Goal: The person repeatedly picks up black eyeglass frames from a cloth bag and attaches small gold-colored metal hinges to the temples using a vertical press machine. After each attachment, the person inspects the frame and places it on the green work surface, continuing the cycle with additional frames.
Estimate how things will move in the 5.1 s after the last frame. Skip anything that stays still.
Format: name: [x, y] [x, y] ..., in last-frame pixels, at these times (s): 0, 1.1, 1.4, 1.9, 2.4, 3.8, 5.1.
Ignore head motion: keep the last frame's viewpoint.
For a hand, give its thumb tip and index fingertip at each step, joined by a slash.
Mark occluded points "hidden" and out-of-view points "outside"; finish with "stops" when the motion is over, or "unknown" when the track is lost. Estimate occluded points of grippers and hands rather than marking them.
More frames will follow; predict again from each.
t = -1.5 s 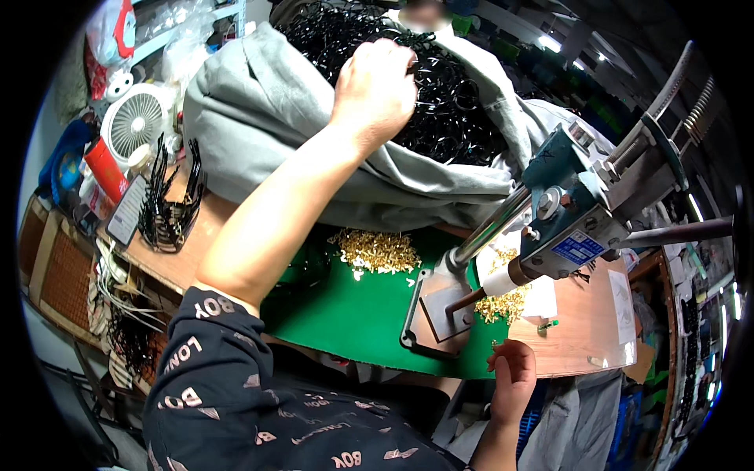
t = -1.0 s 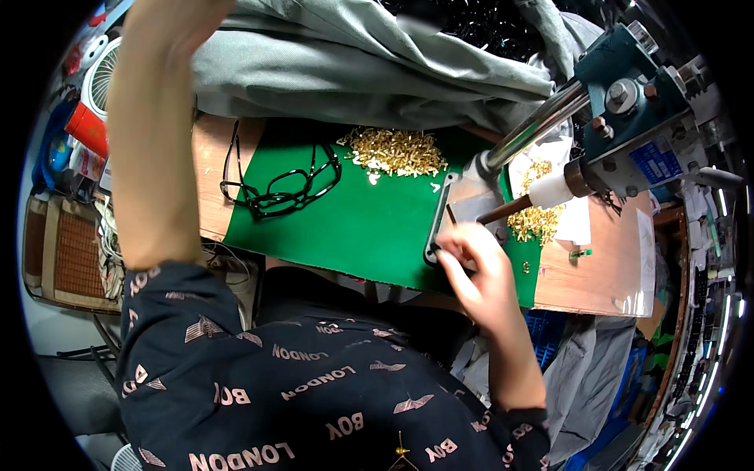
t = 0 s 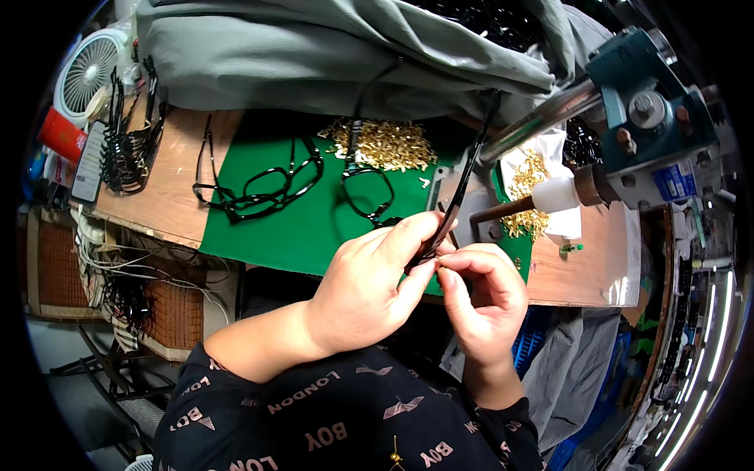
black eyeglass frame: [406, 218] [449, 221] [534, 206] [586, 178] [548, 227] [434, 278] [549, 215]
small gold hinge: [437, 260] [498, 238] [511, 232] hidden hidden hidden hidden
small gold hinge: hidden hidden hidden hidden hidden [463, 298] [555, 210]
left hand: [420, 262]/[439, 220] [450, 265]/[463, 225] [522, 247]/[520, 188] [573, 224]/[570, 157] [522, 199]/[511, 133] [448, 325]/[470, 236] [562, 231]/[560, 162]
right hand: [436, 274]/[443, 259] [458, 278]/[467, 251] [508, 256]/[491, 247] [714, 261]/[720, 219] [711, 349]/[729, 295] [458, 306]/[472, 285] unknown

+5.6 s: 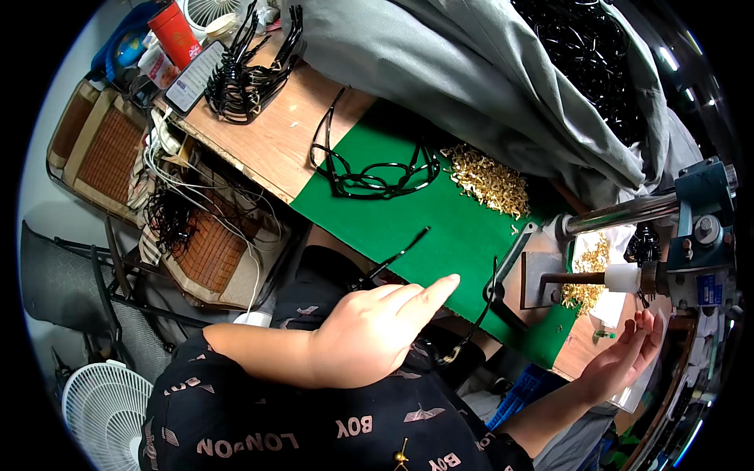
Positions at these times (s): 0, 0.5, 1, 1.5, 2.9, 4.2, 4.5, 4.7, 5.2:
black eyeglass frame: [430, 324] [286, 232] [391, 173] stops
black eyeglass frame: hidden hidden hidden [621, 97] [510, 267] [620, 276] [570, 268] [455, 257] [428, 243]
left hand: [398, 316]/[450, 265] [262, 178]/[279, 151] [387, 200]/[417, 151] [575, 58]/[585, 59] [524, 306]/[539, 271] [624, 308]/[637, 261] [579, 259]/[590, 214] [444, 182]/[466, 179] [480, 288]/[494, 257]
right hand: [643, 335]/[655, 316] [633, 322]/[644, 304] [611, 336]/[626, 323] [545, 339]/[555, 327] [523, 313]/[538, 298] unknown

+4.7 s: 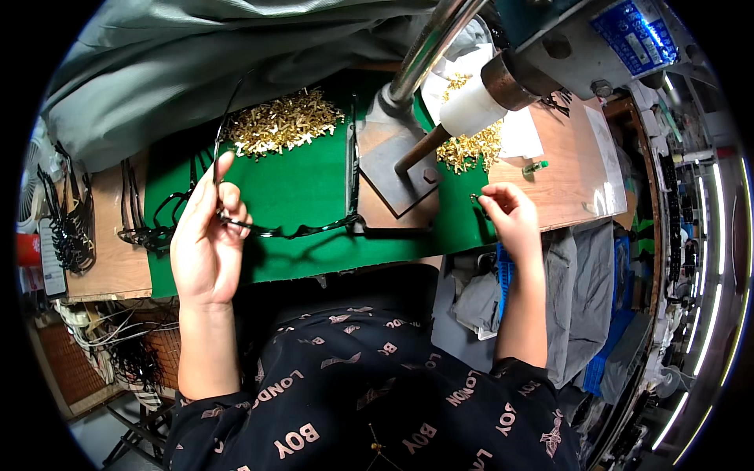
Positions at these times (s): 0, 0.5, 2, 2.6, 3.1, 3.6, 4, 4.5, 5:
black eyeglass frame: [289, 227] [271, 228] [466, 131] [271, 274] [204, 210] [185, 240] stops
black eyeglass frame: hidden hidden hidden hidden hidden outside [50, 198] [159, 278] [240, 218]
left hand: [203, 189]/[231, 158] [345, 229]/[333, 190] [503, 141]/[495, 95] [280, 303]/[238, 239] [208, 222]/[194, 144] outside unknown

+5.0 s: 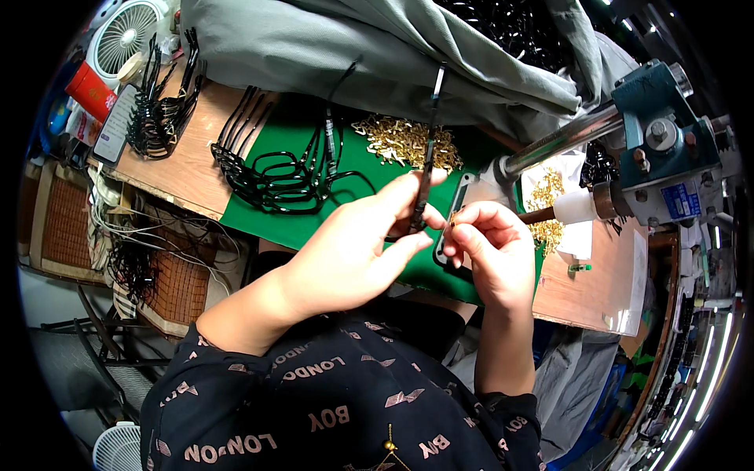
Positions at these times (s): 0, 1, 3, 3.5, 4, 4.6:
black eyeglass frame: [383, 200] [427, 214] [534, 217] [427, 251] [383, 233] [437, 267]
small gold hinge: [452, 224] [462, 245] hidden hidden hidden hidden
small gold hinge: hidden hidden hidden hidden [523, 271] [472, 291]
left hand: [424, 240]/[438, 175] [455, 255]/[465, 206] [556, 213]/[553, 161] [434, 260]/[443, 187] [391, 288]/[436, 245] [448, 303]/[491, 236]
right hand: [455, 228]/[455, 217] [465, 252]/[469, 241] unknown

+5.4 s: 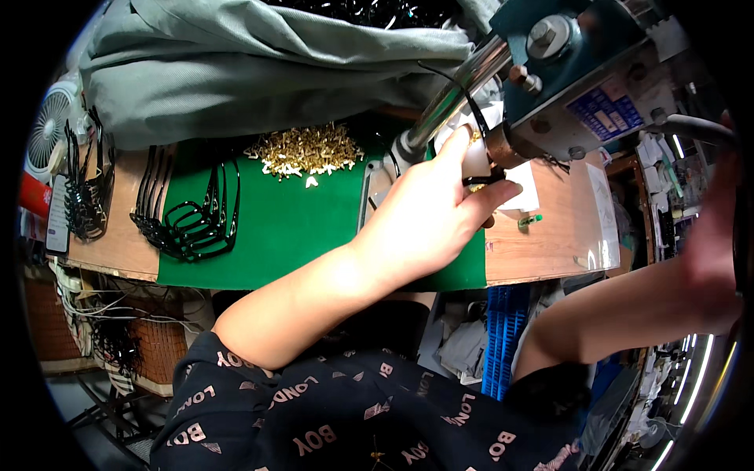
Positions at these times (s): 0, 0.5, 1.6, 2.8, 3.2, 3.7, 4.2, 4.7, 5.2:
black eyeglass frame: [474, 174] [370, 276] hidden hidden hidden hidden hidden hidden hidden
black eyeglass frame: hidden hidden hidden outside [111, 199] [153, 233] [347, 254] [411, 228] [465, 172]
stack of black eyeglass frames: [181, 224] [181, 224] [68, 142] [87, 162] stops
small gold hinge: hidden hidden hidden hidden hidden [316, 213] [365, 286] [421, 232] [474, 180]
left hand: [504, 194]/[501, 149] [376, 283]/[373, 212] [75, 176]/[75, 156] outside [83, 97]/[121, 45] [169, 280]/[151, 202] [361, 299]/[368, 235] [409, 257]/[415, 196] [501, 192]/[496, 125]

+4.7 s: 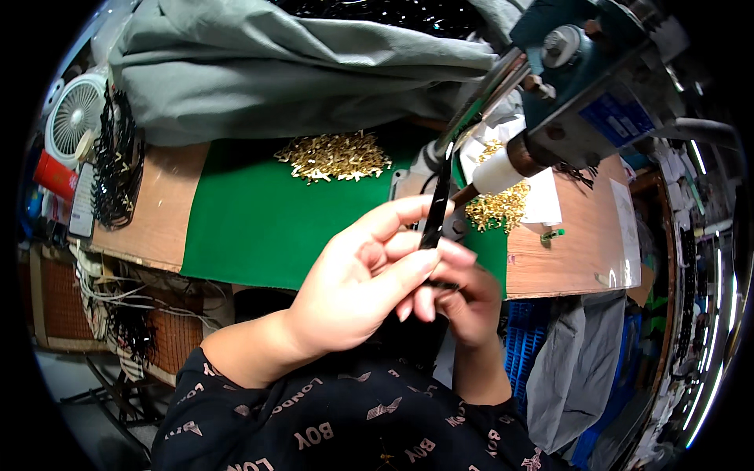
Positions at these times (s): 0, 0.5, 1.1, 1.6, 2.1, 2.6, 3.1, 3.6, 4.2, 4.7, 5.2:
black eyeglass frame: [434, 230] [488, 178] [380, 213] [254, 224] [267, 246] [305, 252] [341, 276] [338, 284] [360, 281] [453, 219] [475, 186]
metal press lever with red knob: [709, 127] [709, 127] [709, 127] [709, 127] [709, 127] [709, 127] [709, 127] [709, 127] [709, 127] [709, 127] [685, 215]
small gold hinge: [444, 235] [496, 187] hidden hidden hidden hidden hidden hidden hidden hidden hidden
small gold hinge: hidden hidden hidden hidden hidden hidden hidden hidden [404, 289] [488, 219] [500, 203]
left hand: [430, 257]/[439, 200] [521, 198]/[517, 134] [385, 176]/[396, 129] [328, 238]/[298, 190] [316, 269]/[317, 228] [351, 300]/[359, 244] [374, 318]/[386, 250] [371, 321]/[386, 252] [391, 316]/[407, 243] [489, 254]/[482, 161] [518, 209]/[509, 149]
right hand: [431, 292]/[425, 282] [662, 204]/[661, 168] [596, 205]/[600, 184] [487, 260]/[486, 243] [496, 258]/[499, 249] [483, 268]/[487, 260] [488, 260]/[488, 252] [492, 251]/[493, 246] [405, 297]/[418, 269] [502, 225]/[493, 226] unknown

